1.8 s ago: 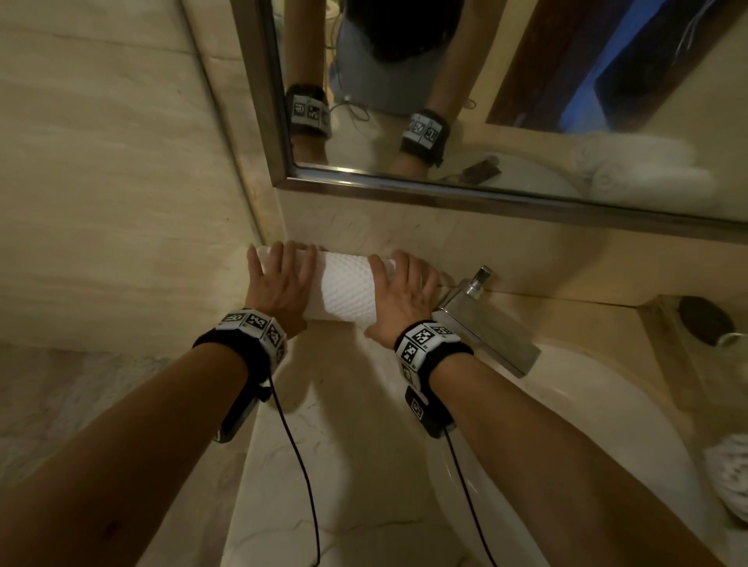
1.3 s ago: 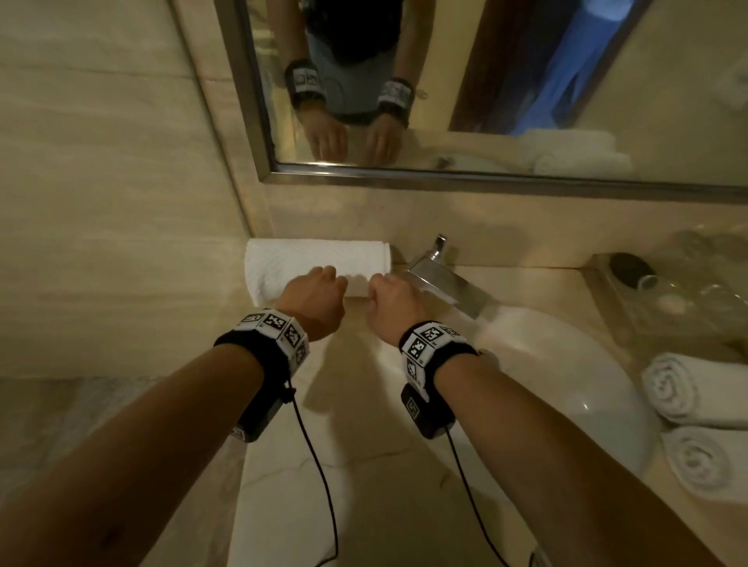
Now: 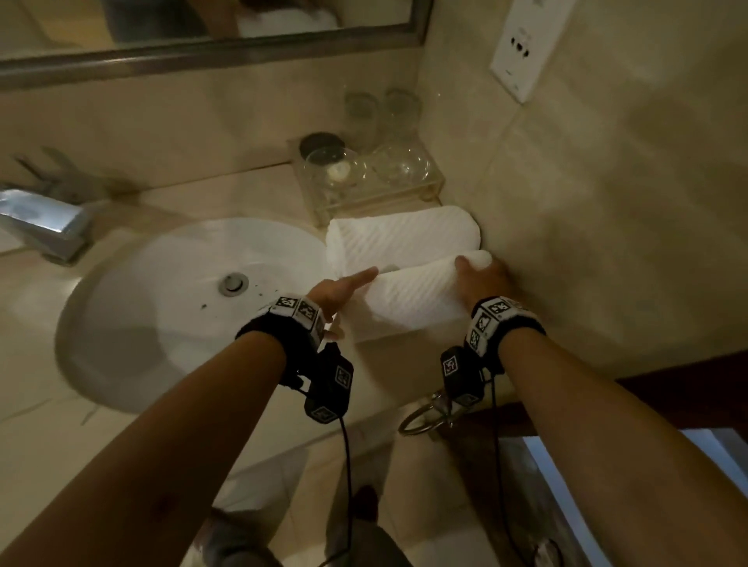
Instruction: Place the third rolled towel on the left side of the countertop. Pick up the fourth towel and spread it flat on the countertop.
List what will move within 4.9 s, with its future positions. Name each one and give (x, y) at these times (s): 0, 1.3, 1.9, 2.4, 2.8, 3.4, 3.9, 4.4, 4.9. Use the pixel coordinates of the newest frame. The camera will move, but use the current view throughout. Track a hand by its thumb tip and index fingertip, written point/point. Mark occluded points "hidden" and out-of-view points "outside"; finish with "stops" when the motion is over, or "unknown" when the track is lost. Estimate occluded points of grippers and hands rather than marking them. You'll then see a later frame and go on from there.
rolled white towel: (415, 295) outside outside outside outside stops
rolled white towel: (403, 238) (403, 238) (403, 238) (403, 238) (403, 238) (403, 238) (403, 238) (399, 254) (393, 260)
left hand: (381, 270)/(349, 291) outside outside outside outside outside (210, 250)/(216, 261) (378, 205)/(350, 234) (373, 212)/(355, 239)
right hand: (458, 257)/(480, 262) (63, 297)/(98, 315) outside/(10, 257) outside/(31, 247) outside/(28, 251) (7, 255)/(45, 266) (268, 244)/(268, 253) (444, 206)/(451, 215) (430, 215)/(433, 237)

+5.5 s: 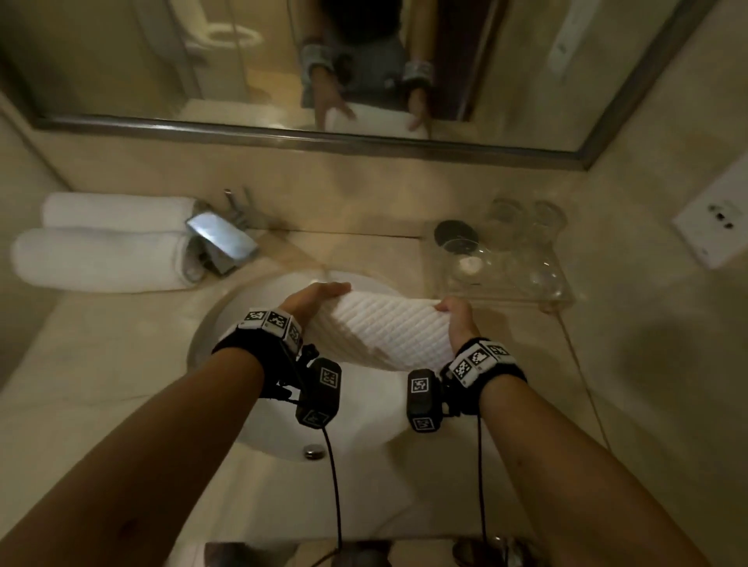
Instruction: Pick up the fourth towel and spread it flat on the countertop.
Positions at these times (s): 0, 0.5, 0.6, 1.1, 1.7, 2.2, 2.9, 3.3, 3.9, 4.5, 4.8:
rolled white towel: (383, 330) (193, 310) (177, 309) (191, 324) (193, 328) (188, 324) (186, 327) (185, 324) (193, 327) (180, 324) (171, 316)
left hand: (357, 286)/(343, 308) (51, 261)/(74, 287) (25, 268)/(41, 280) (34, 282)/(43, 296) (50, 275)/(32, 289) (31, 278)/(31, 294) (79, 294)/(78, 237) (69, 340)/(82, 238) (97, 319)/(112, 227) (83, 346)/(94, 247) (53, 346)/(73, 286)
right hand: (431, 306)/(427, 324) (165, 272)/(195, 283) (140, 271)/(161, 277) (137, 283)/(173, 284) (157, 294)/(165, 296) (160, 246)/(194, 251) (162, 243)/(189, 255) (157, 241)/(193, 262) (134, 228)/(147, 202) (98, 251)/(122, 224) (70, 305)/(85, 265)

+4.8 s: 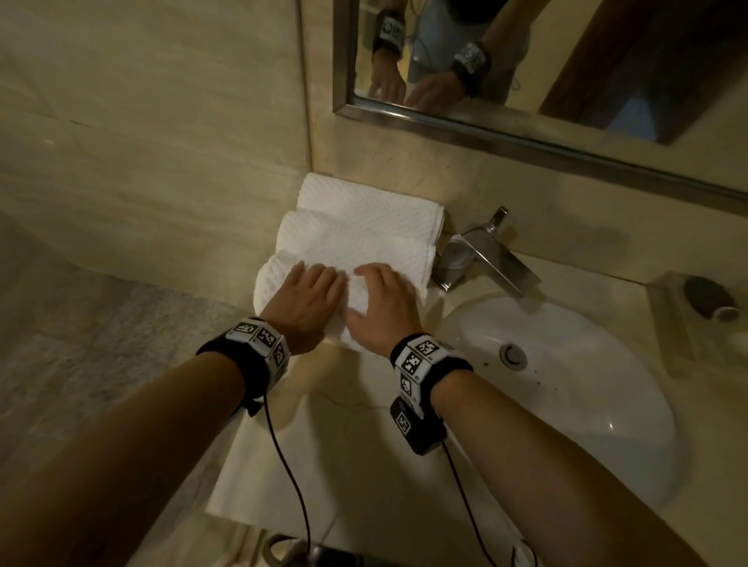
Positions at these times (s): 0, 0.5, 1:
left hand: (313, 340)/(332, 281) (313, 316)/(335, 277) (330, 341)/(346, 268)
right hand: (345, 307)/(357, 265) (378, 347)/(357, 277) (360, 343)/(356, 270)

